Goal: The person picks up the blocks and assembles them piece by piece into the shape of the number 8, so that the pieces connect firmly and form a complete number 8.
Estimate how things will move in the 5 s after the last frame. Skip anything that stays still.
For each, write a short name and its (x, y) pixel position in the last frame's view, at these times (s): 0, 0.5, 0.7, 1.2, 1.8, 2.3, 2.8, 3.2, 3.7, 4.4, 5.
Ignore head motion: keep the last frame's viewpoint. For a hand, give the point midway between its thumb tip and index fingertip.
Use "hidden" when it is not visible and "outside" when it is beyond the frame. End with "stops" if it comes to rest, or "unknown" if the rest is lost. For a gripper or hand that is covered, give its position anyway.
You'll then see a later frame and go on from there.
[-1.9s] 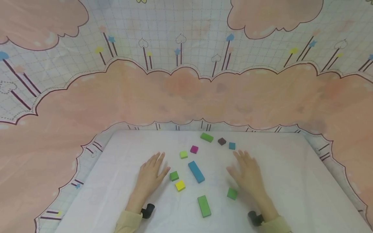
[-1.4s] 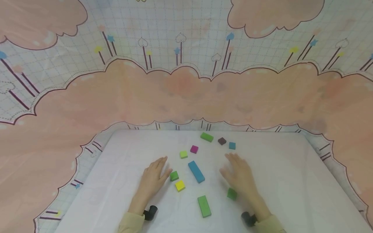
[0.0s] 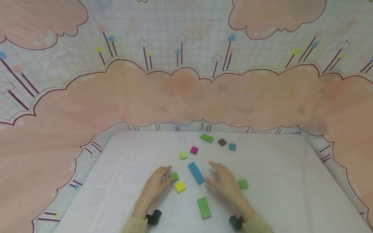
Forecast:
long blue block: (196, 173) (196, 173) (196, 173) (196, 173) (196, 173) (196, 172) (196, 173) (196, 173) (197, 172) (204, 169) (208, 164)
green square block: (174, 177) (174, 177) (174, 177) (174, 177) (174, 177) (174, 177) (174, 177) (174, 177) (174, 177) (177, 174) (179, 171)
right hand: (204, 170) (199, 173) (198, 174) (196, 175) (194, 175) (194, 176) (194, 175) (195, 176) (197, 175) (204, 171) (208, 166)

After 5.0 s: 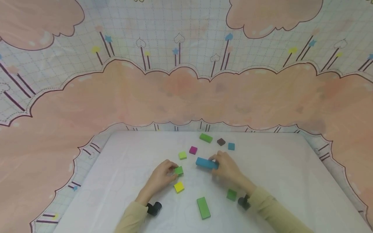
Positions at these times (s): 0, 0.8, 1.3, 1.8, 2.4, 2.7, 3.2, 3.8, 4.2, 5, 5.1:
green square block: (178, 171) (189, 170) (192, 169) stops
left hand: (174, 172) (184, 169) (187, 168) stops
right hand: (207, 166) (211, 162) (207, 162) (206, 162) (206, 161) (206, 162) (207, 160) (213, 156) (220, 159) (235, 172) (237, 174)

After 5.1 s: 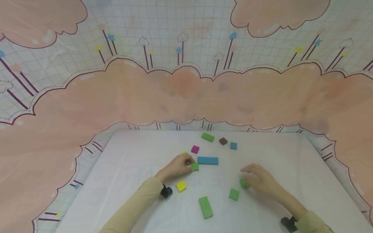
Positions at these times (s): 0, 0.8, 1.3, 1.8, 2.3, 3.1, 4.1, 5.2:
green square block: (245, 183) (244, 183) (245, 183) (245, 183) (244, 181) (238, 176) (227, 169) (221, 169)
right hand: (239, 174) (241, 182) (241, 182) (242, 182) (241, 180) (236, 175) (224, 169) (218, 167)

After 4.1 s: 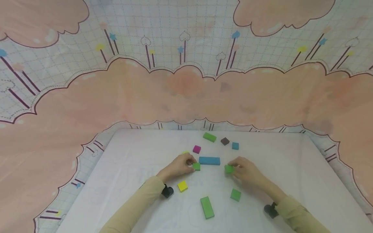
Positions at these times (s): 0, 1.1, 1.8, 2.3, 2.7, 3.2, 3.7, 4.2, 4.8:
left hand: (192, 166) (191, 167) (191, 167) (191, 167) (192, 167) (192, 167) (190, 165) (183, 169) (177, 176)

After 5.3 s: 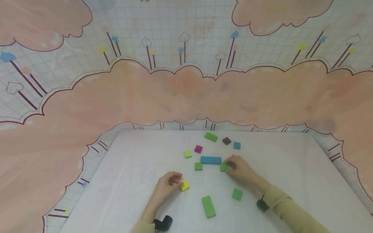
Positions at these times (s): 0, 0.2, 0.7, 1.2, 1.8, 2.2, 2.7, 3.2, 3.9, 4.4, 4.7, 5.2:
yellow square block: (185, 186) (185, 186) (184, 185) (184, 185) (184, 186) (184, 185) (186, 184) (190, 181) (198, 176) stops
left hand: (179, 179) (179, 182) (180, 185) (179, 187) (178, 187) (179, 187) (181, 184) (185, 181) (192, 177) stops

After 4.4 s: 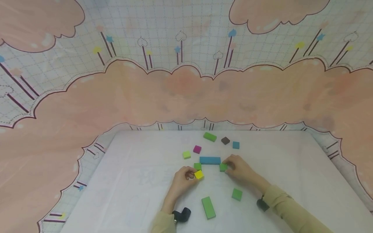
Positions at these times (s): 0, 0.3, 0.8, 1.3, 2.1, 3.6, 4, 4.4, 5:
right hand: (220, 167) (220, 167) (220, 167) (220, 167) (220, 167) (231, 181) (232, 189) (232, 191) (234, 194)

